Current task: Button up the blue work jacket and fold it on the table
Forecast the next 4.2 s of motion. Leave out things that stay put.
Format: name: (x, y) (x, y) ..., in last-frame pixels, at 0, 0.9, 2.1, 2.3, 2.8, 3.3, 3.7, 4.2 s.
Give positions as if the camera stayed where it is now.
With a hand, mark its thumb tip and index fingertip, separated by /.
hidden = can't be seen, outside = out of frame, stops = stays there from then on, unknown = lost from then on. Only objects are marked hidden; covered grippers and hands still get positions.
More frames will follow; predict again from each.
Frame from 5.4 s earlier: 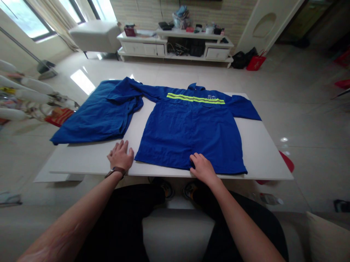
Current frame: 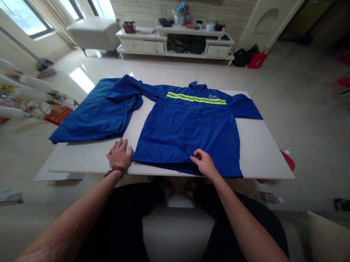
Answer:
blue work jacket with yellow reflective stripes: (191, 124) (191, 125) (192, 131) (192, 130) (195, 131) (193, 133) (192, 130) (196, 130)
left hand: (131, 147)/(128, 140) (131, 147)/(128, 140) (131, 147)/(128, 140) (128, 142)/(127, 139) (202, 160)/(197, 153) (196, 148)/(203, 148) (197, 149)/(204, 149) (208, 151)/(205, 152)
right hand: (190, 157)/(195, 158) (191, 155)/(196, 156) (200, 164)/(195, 163) (202, 159)/(195, 157) (199, 152)/(198, 151) (205, 144)/(206, 145) (204, 146)/(208, 147) (206, 145)/(204, 144)

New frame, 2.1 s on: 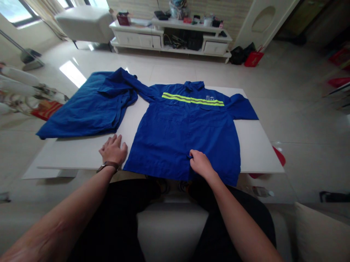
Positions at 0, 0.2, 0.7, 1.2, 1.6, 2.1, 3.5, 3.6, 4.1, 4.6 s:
left hand: (125, 143)/(122, 136) (122, 138)/(121, 135) (196, 155)/(192, 148) (191, 143)/(198, 143) (192, 144)/(198, 144) (202, 146)/(199, 147) (181, 165)/(186, 164) (179, 170)/(181, 169) (190, 156)/(187, 157) (188, 149)/(188, 148)
right hand: (195, 159)/(190, 158) (197, 154)/(190, 152) (194, 147)/(193, 147) (199, 139)/(201, 140) (199, 141)/(203, 142) (201, 140)/(199, 139) (196, 149)/(199, 146) (196, 154)/(198, 148) (202, 152)/(196, 151) (197, 147)/(191, 148)

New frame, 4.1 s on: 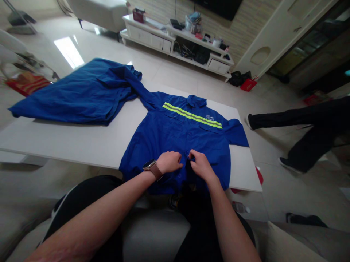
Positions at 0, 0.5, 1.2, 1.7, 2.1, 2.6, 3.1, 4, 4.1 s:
blue work jacket with yellow reflective stripes: (186, 138) (185, 141) (187, 143) (187, 144) (187, 147) (186, 148) (181, 153) (184, 158) (183, 158)
left hand: (182, 165)/(178, 164) (181, 157)/(181, 156) (181, 157)/(184, 157) (182, 159)/(186, 160) (182, 173)/(179, 170) (176, 170)/(179, 164) (184, 161)/(180, 155) (177, 164)/(179, 164) (178, 164)/(179, 163)
right hand: (194, 162)/(189, 160) (190, 157)/(185, 157) (187, 155)/(187, 155) (189, 154)/(189, 156) (193, 159)/(189, 155) (188, 160)/(187, 158) stops

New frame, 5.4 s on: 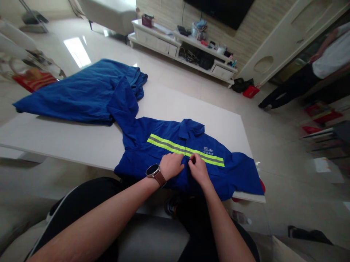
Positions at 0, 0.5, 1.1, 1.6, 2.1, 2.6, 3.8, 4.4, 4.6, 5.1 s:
blue work jacket with yellow reflective stripes: (184, 167) (185, 166) (186, 168) (185, 169) (182, 169) (183, 168) (180, 166) (180, 152) (181, 141) (178, 133)
left hand: (183, 163)/(181, 160) (188, 162)/(185, 154) (184, 157)/(186, 158) (184, 158)/(184, 160) (182, 156)/(184, 159) (182, 158)/(183, 160) (175, 173)/(175, 159) (179, 149)/(178, 144) (178, 150)/(178, 145) (167, 165)/(170, 153)
right hand: (190, 161)/(190, 160) (191, 160)/(189, 158) (188, 161)/(188, 159) (189, 158)/(188, 156) (188, 156)/(187, 156) (191, 157)/(190, 157) (185, 179)/(188, 162) (175, 158)/(179, 147) (177, 134)/(181, 126) (179, 146)/(181, 137)

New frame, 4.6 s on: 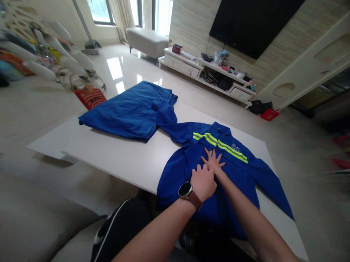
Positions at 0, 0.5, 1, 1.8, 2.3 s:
blue work jacket with yellow reflective stripes: (209, 167) (207, 158) (209, 164) (216, 185) (204, 168)
left hand: (214, 181)/(211, 173) (197, 193)/(198, 178) (190, 215)/(204, 197) (157, 154)/(166, 153) unknown
right hand: (202, 156)/(205, 148) (207, 172)/(208, 161) (225, 218)/(218, 210) (318, 230)/(299, 212) (283, 248)/(279, 239)

